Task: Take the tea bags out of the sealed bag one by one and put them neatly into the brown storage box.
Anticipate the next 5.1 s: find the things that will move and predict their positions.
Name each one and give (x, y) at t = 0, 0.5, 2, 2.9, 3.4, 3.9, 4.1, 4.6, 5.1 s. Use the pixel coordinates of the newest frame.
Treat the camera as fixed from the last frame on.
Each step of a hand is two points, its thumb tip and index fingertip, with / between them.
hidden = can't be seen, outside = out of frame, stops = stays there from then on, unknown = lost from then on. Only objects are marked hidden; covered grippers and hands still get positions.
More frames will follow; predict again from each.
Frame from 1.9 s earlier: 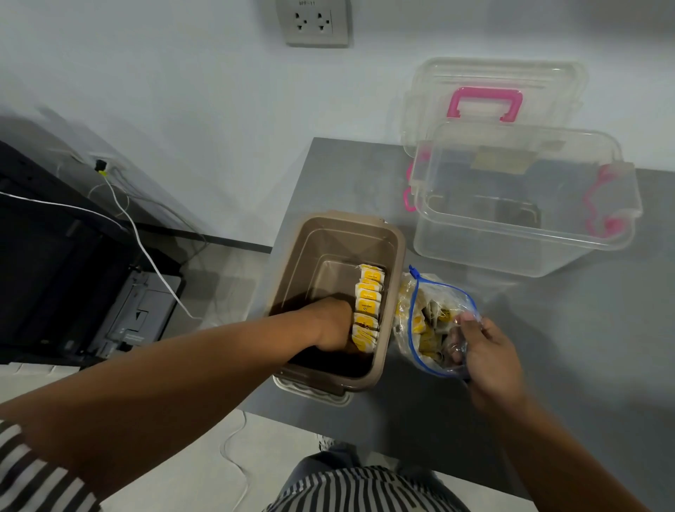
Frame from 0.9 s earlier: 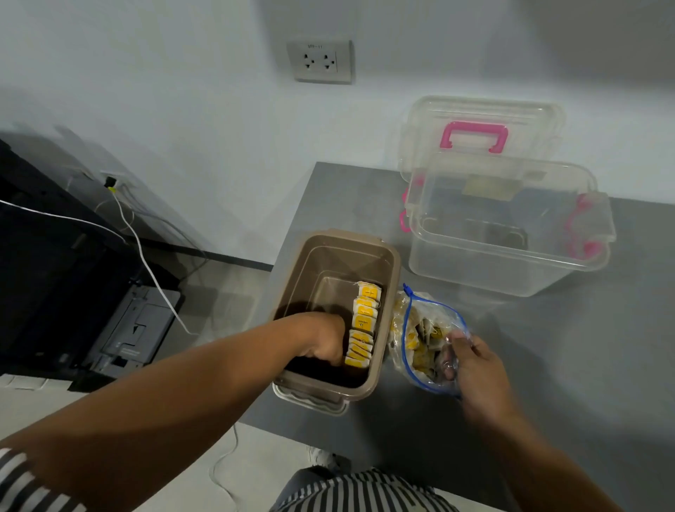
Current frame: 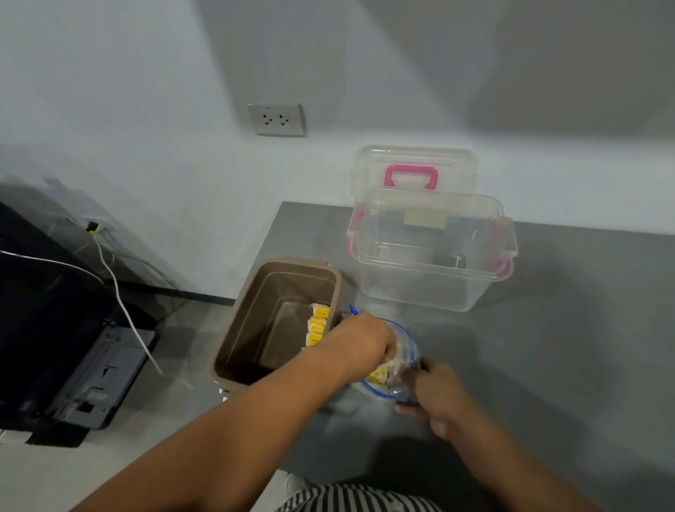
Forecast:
clear zip bag with blue seal: (388, 361) (405, 363) (398, 368) (378, 363) (378, 362) (379, 364) (378, 364) (377, 363) (397, 369)
yellow-tagged tea bag: hidden (402, 369) (391, 380) (300, 310) (306, 310) (304, 302) stops
left hand: (376, 351)/(383, 358) (404, 388)/(400, 363) (386, 373)/(396, 366) (290, 297)/(293, 296) (294, 299)/(292, 302) (296, 315)/(295, 314) (303, 307)/(298, 310) (315, 286)/(317, 281) (383, 360)/(380, 363)
right hand: (397, 374)/(395, 371) (424, 368)/(425, 359) (417, 356)/(400, 353) (408, 357)/(393, 355) (411, 354)/(399, 355) (410, 358)/(396, 356) (409, 359)/(396, 357) (407, 356)/(399, 351) (414, 356)/(406, 353)

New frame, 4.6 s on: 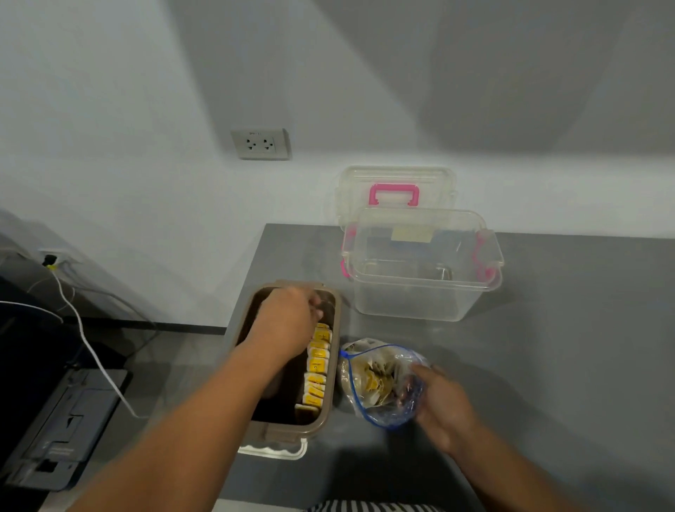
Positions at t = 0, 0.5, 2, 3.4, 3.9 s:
clear zip bag with blue seal: (382, 381) (403, 385) (387, 381) stops
yellow-tagged tea bag: hidden hidden (363, 317) (299, 332) (303, 327)
left hand: (318, 309)/(319, 304) (391, 377)/(387, 381) (354, 313)/(360, 311) (293, 349)/(289, 347) (289, 327)/(289, 330)

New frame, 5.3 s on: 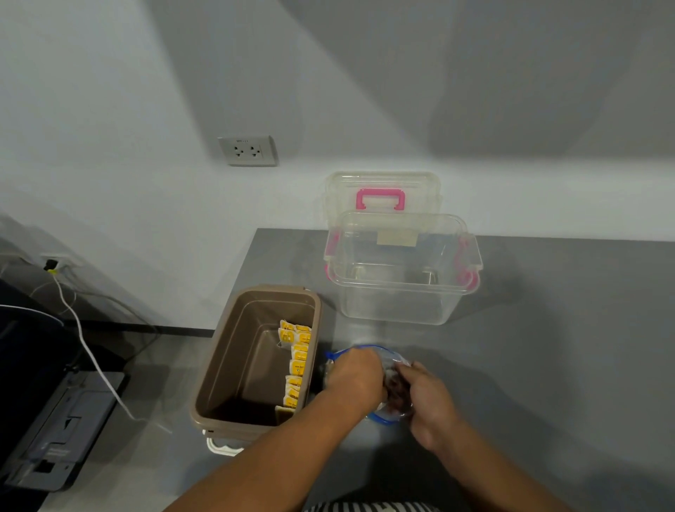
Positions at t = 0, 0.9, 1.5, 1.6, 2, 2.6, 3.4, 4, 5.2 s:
yellow-tagged tea bag: hidden (391, 370) (379, 364) (377, 370) (382, 373) (318, 305) (282, 340) (283, 338) hidden
left hand: (373, 393)/(361, 379) (389, 381)/(386, 380) (373, 362)/(379, 351) (371, 373)/(382, 356) (376, 375)/(384, 353) (315, 308)/(318, 297) (273, 340)/(278, 336) (273, 337)/(272, 345) (351, 329)/(352, 318)
right hand: (398, 370)/(388, 372) (401, 358)/(391, 358) (401, 361)/(391, 359) (401, 361)/(390, 358) (403, 363)/(392, 361) (404, 366)/(393, 363) (401, 363)/(391, 362) (402, 362)/(394, 364) (397, 373)/(388, 370)

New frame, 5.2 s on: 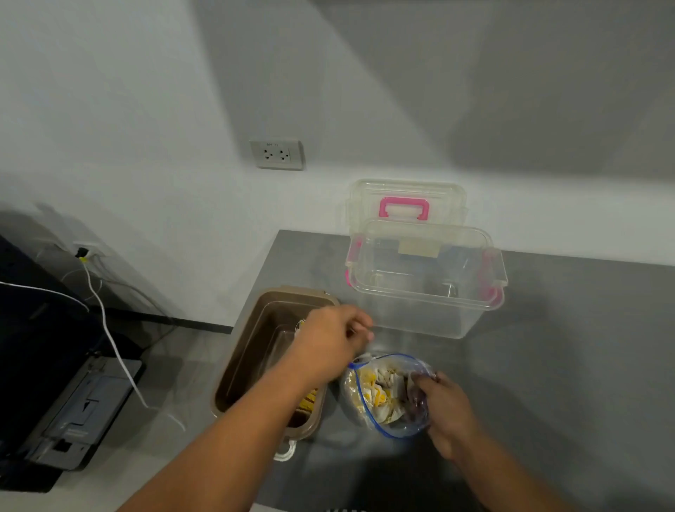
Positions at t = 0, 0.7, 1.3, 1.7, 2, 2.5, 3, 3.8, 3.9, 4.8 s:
clear zip bag with blue seal: (387, 395) (402, 399) (403, 397) (403, 396) (400, 397) (399, 397) (389, 390) (388, 395) stops
yellow-tagged tea bag: hidden hidden (402, 377) (401, 380) (411, 376) (408, 368) (323, 318) (297, 351) (297, 352) (299, 357)
left hand: (371, 336)/(372, 326) (393, 385)/(396, 379) (402, 385)/(396, 372) (396, 379)/(397, 375) (405, 383)/(401, 376) (414, 373)/(405, 350) (325, 306)/(328, 304) (290, 346)/(299, 349) (291, 342)/(300, 348) (281, 370)/(284, 360)

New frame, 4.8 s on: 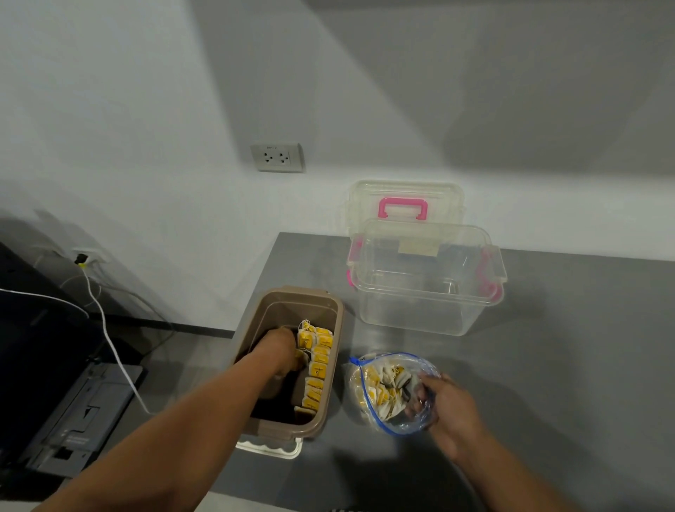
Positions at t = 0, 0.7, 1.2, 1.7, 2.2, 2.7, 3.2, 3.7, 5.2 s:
clear zip bag with blue seal: (392, 393) (391, 393) (392, 393) (405, 397) (410, 392) (420, 394) (413, 390) (382, 383) (381, 386)
yellow-tagged tea bag: hidden hidden hidden hidden (421, 393) (421, 388) (423, 385) (331, 317) (302, 359)
left hand: (285, 370)/(288, 360) (292, 362)/(290, 361) (340, 326)/(337, 311) (402, 406)/(410, 405) (415, 396)/(414, 399) (404, 384)/(418, 383) (420, 383)/(421, 373) (328, 315)/(330, 311) (288, 373)/(291, 356)
right hand: (420, 380)/(411, 380) (418, 381)/(413, 385) (410, 395)/(412, 379) (416, 419)/(411, 419) (426, 399)/(413, 389) (430, 382)/(415, 380) (428, 367)/(412, 371) (411, 369)/(399, 368) (410, 372)/(399, 372)

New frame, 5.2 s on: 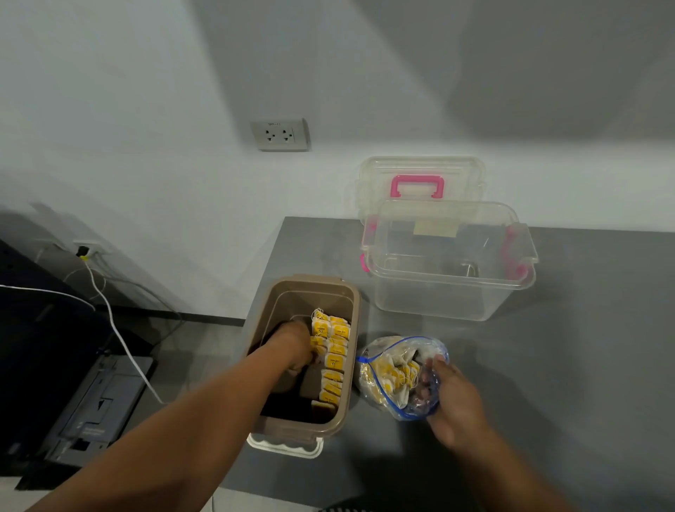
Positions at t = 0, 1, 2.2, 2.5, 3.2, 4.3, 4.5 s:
clear zip bag with blue seal: (402, 377) (401, 376) (423, 373) (422, 378) (433, 380) (406, 368) (407, 369)
yellow-tagged tea bag: hidden hidden (424, 370) (421, 376) (446, 382) (318, 327) (308, 352)
left hand: (302, 365)/(304, 347) (300, 339)/(299, 336) (419, 380)/(417, 378) (411, 398)/(408, 385) (439, 384)/(436, 377) (320, 325)/(315, 322) (305, 344)/(305, 341)
right hand: (432, 361)/(420, 361) (430, 357)/(415, 358) (443, 356)/(426, 358) (442, 361)/(427, 364) (452, 364)/(430, 365) (435, 351)/(419, 352) (436, 353)/(422, 355)

